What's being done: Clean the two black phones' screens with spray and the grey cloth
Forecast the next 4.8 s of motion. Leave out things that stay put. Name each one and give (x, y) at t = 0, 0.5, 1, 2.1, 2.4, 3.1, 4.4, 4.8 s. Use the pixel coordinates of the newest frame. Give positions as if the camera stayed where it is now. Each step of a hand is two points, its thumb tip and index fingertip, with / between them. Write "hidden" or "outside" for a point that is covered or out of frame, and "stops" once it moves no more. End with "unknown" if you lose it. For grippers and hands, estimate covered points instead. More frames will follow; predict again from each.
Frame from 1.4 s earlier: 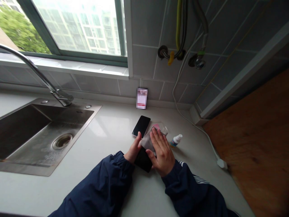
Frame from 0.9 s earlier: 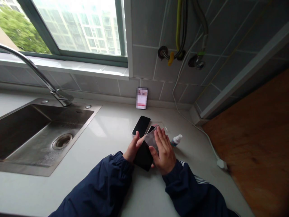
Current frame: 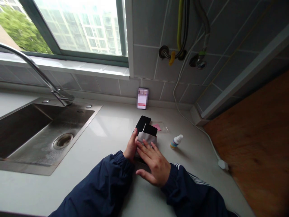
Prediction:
black smartphone: (146, 143) (142, 138) (141, 136) (139, 135) (139, 135) (147, 131) (158, 128) (158, 128)
grey cloth: (146, 141) (143, 145) (143, 146) (145, 175) stops
left hand: (138, 128)/(154, 133) (127, 126)/(145, 126) (126, 126)/(145, 126) (126, 125)/(143, 123) (125, 125)/(143, 124) (133, 125)/(146, 125) (143, 134)/(137, 122) (143, 131)/(137, 122)
right hand: (136, 172)/(136, 147) (136, 174)/(131, 157) (144, 162)/(133, 155) (153, 147)/(155, 160) (145, 150)/(141, 156) (152, 142)/(151, 148) (153, 142)/(164, 134) (154, 142)/(164, 133)

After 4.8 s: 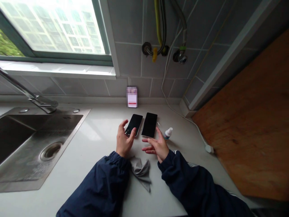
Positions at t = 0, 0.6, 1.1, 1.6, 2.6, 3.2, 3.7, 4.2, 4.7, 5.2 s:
black smartphone: (134, 124) (134, 124) (136, 122) (135, 127) (136, 133) (134, 132) (134, 132) (134, 133) (139, 134) (142, 137)
small white spray bottle: (168, 134) (168, 134) (168, 134) (168, 134) (168, 134) (168, 134) (169, 133) (168, 139) (159, 141) (157, 137)
left hand: (135, 129)/(129, 121) (140, 126)/(131, 116) (140, 128)/(130, 114) (140, 131)/(129, 117) (129, 126)/(138, 125) (124, 126)/(138, 126) (126, 127)/(139, 126) (128, 127)/(138, 126) (134, 129)/(145, 131) (136, 132)/(146, 130)
right hand: (147, 138)/(157, 128) (143, 145)/(140, 145) (141, 150)/(137, 150) (146, 139)/(142, 140) (143, 142)/(140, 147) (154, 144)/(152, 149) (165, 134)/(170, 127) (167, 132)/(164, 124) (154, 144)/(152, 131) (153, 138)/(153, 127)

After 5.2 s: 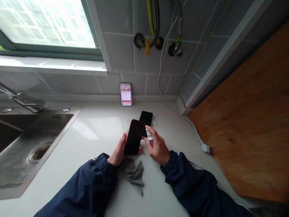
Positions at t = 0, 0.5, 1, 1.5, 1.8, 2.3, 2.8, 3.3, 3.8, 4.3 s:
black smartphone: (134, 137) (128, 134) (129, 134) (129, 133) (129, 134) (129, 134) (127, 133) (130, 138) (130, 137) (127, 134)
grey cloth: (134, 174) (134, 174) (134, 174) (134, 174) (133, 174) (133, 172) (139, 156) (139, 160) (139, 160) (139, 163)
small white spray bottle: (150, 137) (163, 131) (162, 134) (158, 134) stops
left hand: (126, 133)/(139, 130) (119, 127)/(134, 126) (120, 127)/(136, 126) (119, 127)/(136, 127) (119, 127)/(136, 127) (118, 127)/(136, 127) (113, 127)/(134, 126) (118, 128)/(140, 132) (118, 129)/(140, 132) (115, 128)/(135, 127)
right hand: (146, 139)/(146, 126) (156, 130)/(158, 127) (159, 129)/(165, 122) (135, 174)/(137, 164) (138, 176)/(137, 167) (139, 165)/(137, 166) (146, 147)/(144, 147) (144, 148)/(144, 143) (143, 148)/(143, 141) (140, 158)/(148, 158)

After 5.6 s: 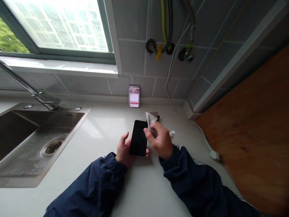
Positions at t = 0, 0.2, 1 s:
grey cloth: (152, 122) (140, 131) (139, 135)
left hand: (130, 131)/(145, 130) (127, 130)/(142, 130) (131, 134)/(137, 131)
right hand: (145, 130)/(149, 136) (134, 150)/(136, 149) (139, 158)/(133, 157)

